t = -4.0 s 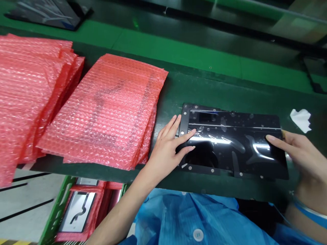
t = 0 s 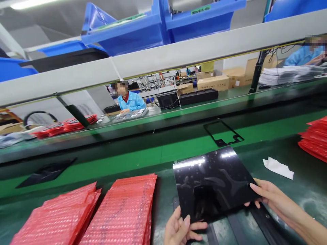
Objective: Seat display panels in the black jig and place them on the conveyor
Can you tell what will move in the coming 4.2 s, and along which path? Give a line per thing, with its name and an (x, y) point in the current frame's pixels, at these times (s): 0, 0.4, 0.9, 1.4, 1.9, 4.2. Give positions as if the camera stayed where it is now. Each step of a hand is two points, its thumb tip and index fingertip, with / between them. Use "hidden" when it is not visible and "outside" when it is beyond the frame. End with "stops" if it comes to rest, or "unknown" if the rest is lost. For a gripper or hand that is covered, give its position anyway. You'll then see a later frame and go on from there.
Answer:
black display panel: (215, 185) (216, 186) (207, 187) (127, 150) (134, 166) (134, 166)
thin black plastic frame: (223, 133) (223, 133) (223, 133) (223, 133) (199, 141) (239, 238)
pink bubble wrap bag: (125, 212) (125, 212) (125, 212) (125, 212) (125, 212) outside
left hand: (191, 219)/(189, 207) (193, 216)/(188, 209) (188, 216)/(188, 209) (158, 215)/(172, 202) (158, 219)/(174, 210) outside
right hand: (246, 184)/(243, 194) (248, 187)/(243, 193) (244, 185)/(242, 189) (167, 146)/(168, 149) (183, 150)/(187, 145) (261, 201)/(255, 197)

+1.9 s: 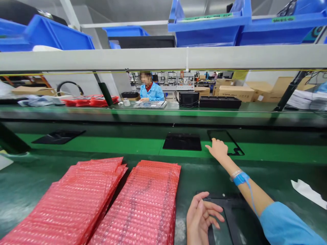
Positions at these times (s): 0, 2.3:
thin black plastic frame: (225, 143) (267, 243)
pink bubble wrap bag: (143, 204) (49, 236)
left hand: (200, 200)/(208, 197) (89, 205)/(84, 196)
right hand: (206, 147)/(210, 144) (297, 214)/(286, 210)

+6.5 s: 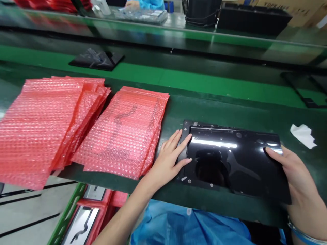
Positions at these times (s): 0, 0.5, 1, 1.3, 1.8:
black display panel: (236, 162) (236, 162) (234, 159) (226, 155) (218, 153)
left hand: (190, 159)/(190, 136) (189, 158)/(196, 144) (191, 160)/(196, 144) (189, 157)/(194, 143) (266, 194)/(270, 175)
right hand: (260, 153)/(261, 144) (260, 149)/(260, 142) (257, 146)/(259, 140) (253, 144)/(271, 159) (250, 132)/(265, 136)

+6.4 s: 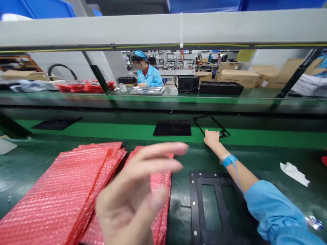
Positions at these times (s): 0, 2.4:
thin black plastic frame: (211, 127) (242, 211)
pink bubble wrap bag: (146, 180) (76, 178)
left hand: (164, 184)/(168, 177) (82, 178)/(82, 175)
right hand: (201, 137)/(205, 134) (286, 189)/(276, 185)

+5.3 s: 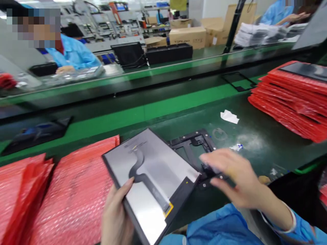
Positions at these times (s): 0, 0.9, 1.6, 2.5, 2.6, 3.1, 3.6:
black display panel: (151, 182) (196, 163) (197, 165) (196, 163) (196, 164) (187, 168) (181, 169)
left hand: (138, 180)/(132, 181) (152, 185)/(144, 164) (159, 189)/(151, 166) (159, 189)/(159, 171) (159, 188)/(159, 171) (156, 181)/(159, 167) (226, 181)/(219, 164)
right hand: (213, 176)/(203, 162) (206, 146)/(208, 142) (200, 153)/(204, 146) (197, 151)/(202, 143) (197, 150)/(202, 144) (199, 138)/(214, 145) (195, 136)/(208, 135)

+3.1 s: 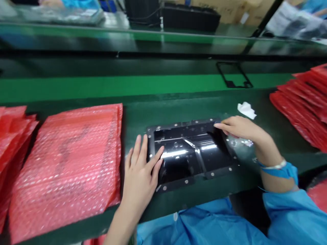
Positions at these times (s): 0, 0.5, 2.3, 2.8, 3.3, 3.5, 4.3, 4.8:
black display panel: (193, 152) (194, 148) (189, 141) (192, 115) (194, 119) (205, 104) (52, 43) (69, 67)
thin black plastic frame: (234, 75) (234, 75) (234, 75) (234, 75) (234, 75) (234, 75) (234, 75) (177, 80)
left hand: (163, 160)/(167, 147) (236, 172)/(230, 155) (122, 132)/(136, 134) unknown
right hand: (215, 124)/(229, 134) (208, 122)/(220, 123) (211, 128)/(206, 138) (220, 117)/(210, 131) (226, 111)/(216, 129) (230, 106)/(219, 122) (116, 67)/(122, 72) (158, 90)/(164, 86)

